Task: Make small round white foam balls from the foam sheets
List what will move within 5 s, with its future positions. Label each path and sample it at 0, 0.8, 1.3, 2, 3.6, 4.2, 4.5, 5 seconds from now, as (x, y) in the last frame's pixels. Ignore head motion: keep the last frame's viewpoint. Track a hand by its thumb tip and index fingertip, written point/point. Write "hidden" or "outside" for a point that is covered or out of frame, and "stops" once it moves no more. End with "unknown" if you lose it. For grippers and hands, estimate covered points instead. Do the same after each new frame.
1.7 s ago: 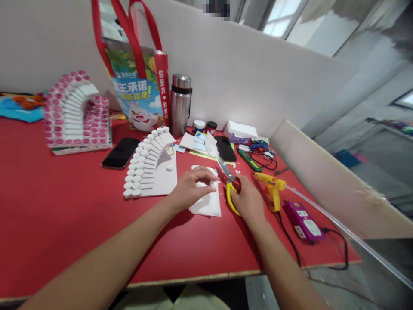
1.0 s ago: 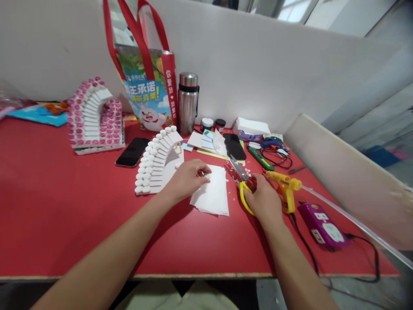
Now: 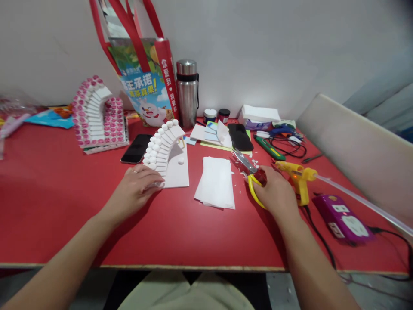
scissors with red and yellow handles: (252, 172) (253, 172) (256, 173) (258, 174) (260, 172) (256, 172) (252, 173) (253, 190)
thin white sheet: (216, 182) (216, 182) (216, 182) (216, 182) (216, 182) (216, 182) (216, 182) (215, 170)
smaller white foam ball: hidden (144, 183) (151, 183) (158, 182) hidden (195, 154) (194, 154) hidden
left hand: (162, 184)/(164, 183) (155, 184)/(156, 172) (180, 158)/(183, 156) (154, 184)/(163, 178) unknown
right hand: (251, 179)/(258, 169) (254, 178)/(260, 167) (255, 178)/(260, 167) (256, 179)/(260, 168) (258, 178)/(263, 167) (256, 179)/(261, 166) (253, 180)/(256, 177) (203, 195)/(205, 193)

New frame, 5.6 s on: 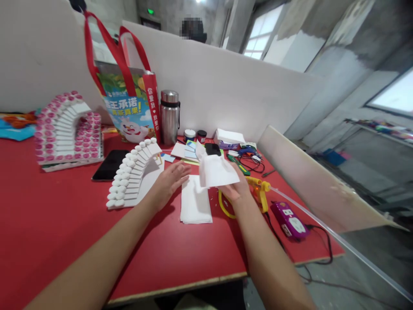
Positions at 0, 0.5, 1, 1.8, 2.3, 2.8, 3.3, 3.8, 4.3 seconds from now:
thin white sheet: (217, 171) (194, 177) (191, 174) (194, 173) (193, 173) (188, 172) (192, 171) stops
left hand: (183, 166)/(187, 163) (182, 169)/(179, 168) (179, 168)/(176, 166) (175, 174)/(173, 174) (172, 175)/(173, 175) (180, 174)/(174, 163) (181, 172)/(176, 173) (179, 174)/(181, 170) (178, 174)/(179, 171)
right hand: (223, 160)/(218, 160) (211, 164)/(204, 166) (204, 175)/(206, 171) (214, 170)/(215, 169) (217, 170)/(215, 171) (203, 176)/(207, 164) (209, 173)/(209, 164) (215, 173)/(214, 169) (215, 172)/(214, 169)

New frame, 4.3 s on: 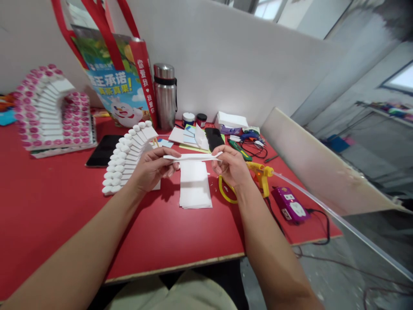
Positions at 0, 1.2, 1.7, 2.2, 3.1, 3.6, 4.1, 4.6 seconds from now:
thin white sheet: (193, 158) (195, 160) (194, 159) (197, 156) (197, 164) (200, 165) (185, 170) (189, 170)
left hand: (175, 159)/(177, 156) (175, 154)/(173, 158) (181, 159)/(178, 160) (177, 160)/(179, 154) (185, 166)/(187, 162) (186, 168)/(188, 165) (191, 172)/(185, 167) (189, 171)/(188, 172)
right hand: (216, 156)/(215, 154) (215, 152)/(214, 155) (210, 155)/(208, 153) (217, 157)/(214, 151) (221, 148)/(220, 151) (219, 148)/(223, 153) (184, 171)/(183, 174) (191, 170)/(193, 178)

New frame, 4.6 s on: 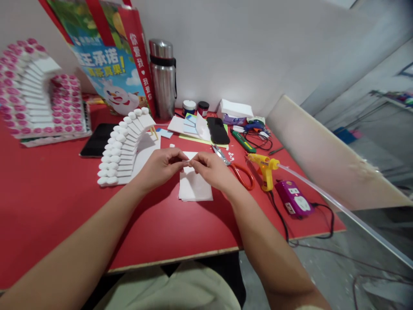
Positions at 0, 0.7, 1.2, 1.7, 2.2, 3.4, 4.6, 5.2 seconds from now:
thin white sheet: (189, 162) (192, 160) (194, 158) (192, 156) stops
left hand: (189, 162)/(188, 164) (190, 160)/(190, 161) (193, 158)/(194, 160) (195, 157)/(193, 159) (190, 156)/(189, 161) (195, 157)/(197, 151) (190, 156)/(195, 153) (193, 156)/(193, 153)
right hand: (191, 161)/(194, 170) (192, 159)/(193, 165) (195, 156)/(197, 163) (192, 155)/(195, 162) (192, 160)/(193, 165) (194, 151)/(194, 157) (189, 153)/(192, 158) (191, 153)/(193, 158)

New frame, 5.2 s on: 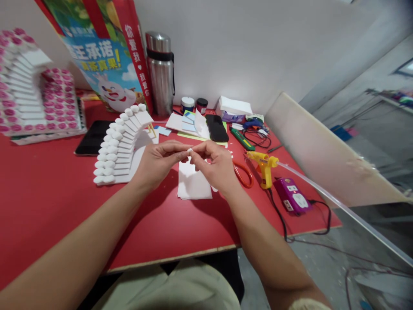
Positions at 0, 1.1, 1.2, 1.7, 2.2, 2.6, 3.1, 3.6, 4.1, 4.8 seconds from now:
thin white sheet: (190, 152) (191, 151) (191, 152) (199, 164) (199, 163) (192, 151) (191, 147) (194, 151) (202, 162) (194, 150)
right hand: (190, 151)/(192, 156) (191, 151)/(195, 157) (190, 152)/(195, 158) (194, 146)/(192, 154) (193, 153)/(195, 156) (192, 149)/(197, 154) (190, 147)/(193, 152) (193, 152)/(196, 154) (204, 137)/(191, 153) (192, 150)/(193, 155)

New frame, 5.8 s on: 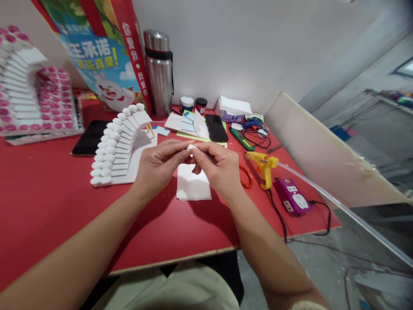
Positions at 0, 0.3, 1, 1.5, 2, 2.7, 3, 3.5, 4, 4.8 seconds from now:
thin white sheet: (191, 149) (192, 150) (190, 148) (188, 146) (193, 148) (190, 147) (195, 148) (193, 149) (197, 155) (190, 147)
right hand: (193, 150)/(189, 153) (192, 150)/(189, 156) (192, 151)/(190, 151) (190, 152)/(186, 153) (193, 149)/(192, 151) (192, 152)/(191, 157) (194, 150)/(193, 155) (195, 153)/(191, 154) (201, 138)/(186, 151) (195, 151)/(190, 157)

